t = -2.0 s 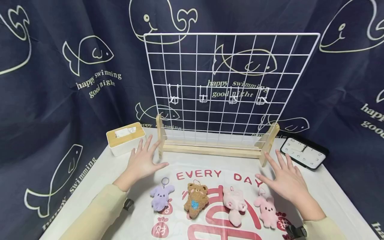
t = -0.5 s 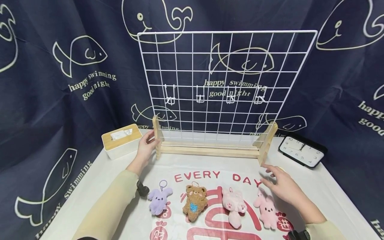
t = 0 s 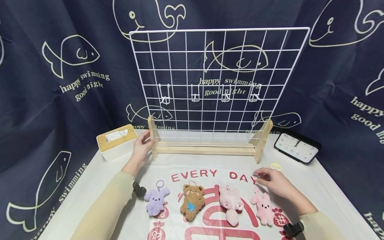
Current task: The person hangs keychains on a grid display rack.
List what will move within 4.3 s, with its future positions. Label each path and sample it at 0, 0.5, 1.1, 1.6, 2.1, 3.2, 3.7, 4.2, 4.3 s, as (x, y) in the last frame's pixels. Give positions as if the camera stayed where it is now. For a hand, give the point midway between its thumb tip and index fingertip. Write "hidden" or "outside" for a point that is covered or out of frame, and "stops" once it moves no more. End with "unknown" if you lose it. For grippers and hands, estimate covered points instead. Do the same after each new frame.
pink bunny plush keychain: (263, 207) (264, 207) (264, 207) (265, 207) (261, 195) (249, 151) (252, 140) (253, 128) (252, 126)
right hand: (259, 179) (261, 186) (263, 183) (263, 178) (263, 169) (262, 133) (266, 118) (270, 101) (270, 100)

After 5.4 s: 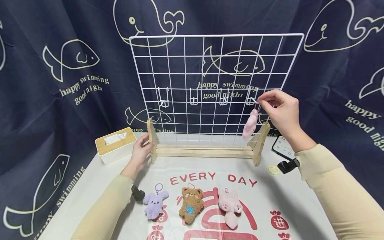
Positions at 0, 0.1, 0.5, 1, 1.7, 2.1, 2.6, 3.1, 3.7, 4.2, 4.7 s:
right hand: (266, 98) (265, 98) (262, 98) (260, 98) (265, 106) (260, 122) (249, 145) (235, 173) (229, 188) (230, 191) (232, 193)

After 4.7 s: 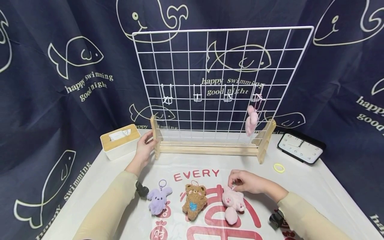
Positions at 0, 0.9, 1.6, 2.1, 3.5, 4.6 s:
pale pink fox plush keychain: (233, 201) (232, 202) (231, 188) (227, 169) (226, 124) (225, 116)
right hand: (236, 191) (237, 185) (236, 170) (235, 157) (236, 110) (235, 100)

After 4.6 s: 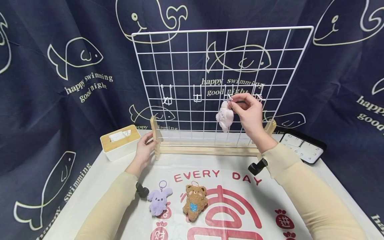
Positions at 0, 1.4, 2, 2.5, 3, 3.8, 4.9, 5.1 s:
brown bear plush keychain: (195, 202) (195, 202) (195, 202) (195, 202) (195, 202) (195, 201) (197, 198) (200, 191)
right hand: (235, 100) (226, 123) (205, 159) (200, 177) (198, 180) (197, 182) (199, 168) (200, 163)

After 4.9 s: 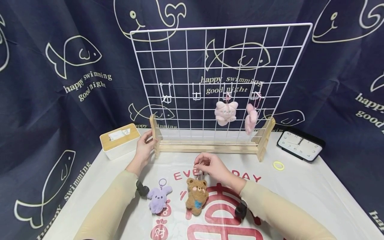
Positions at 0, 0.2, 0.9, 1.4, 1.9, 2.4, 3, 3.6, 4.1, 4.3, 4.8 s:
brown bear plush keychain: (197, 195) (199, 189) (197, 164) (195, 154) (194, 139) (196, 126) (196, 121) (197, 120) (195, 118) stops
right hand: (198, 166) (200, 161) (200, 147) (197, 134) (199, 114) (202, 99) (201, 93) (201, 92) (202, 91) (202, 92) (203, 95)

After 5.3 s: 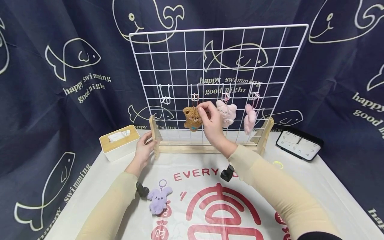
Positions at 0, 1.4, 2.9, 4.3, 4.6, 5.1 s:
purple bunny plush keychain: (159, 200) (159, 200) (159, 200) (165, 165) (162, 155) (161, 143)
right hand: (201, 108) (162, 181) (166, 184) (169, 151) (170, 141) (169, 128)

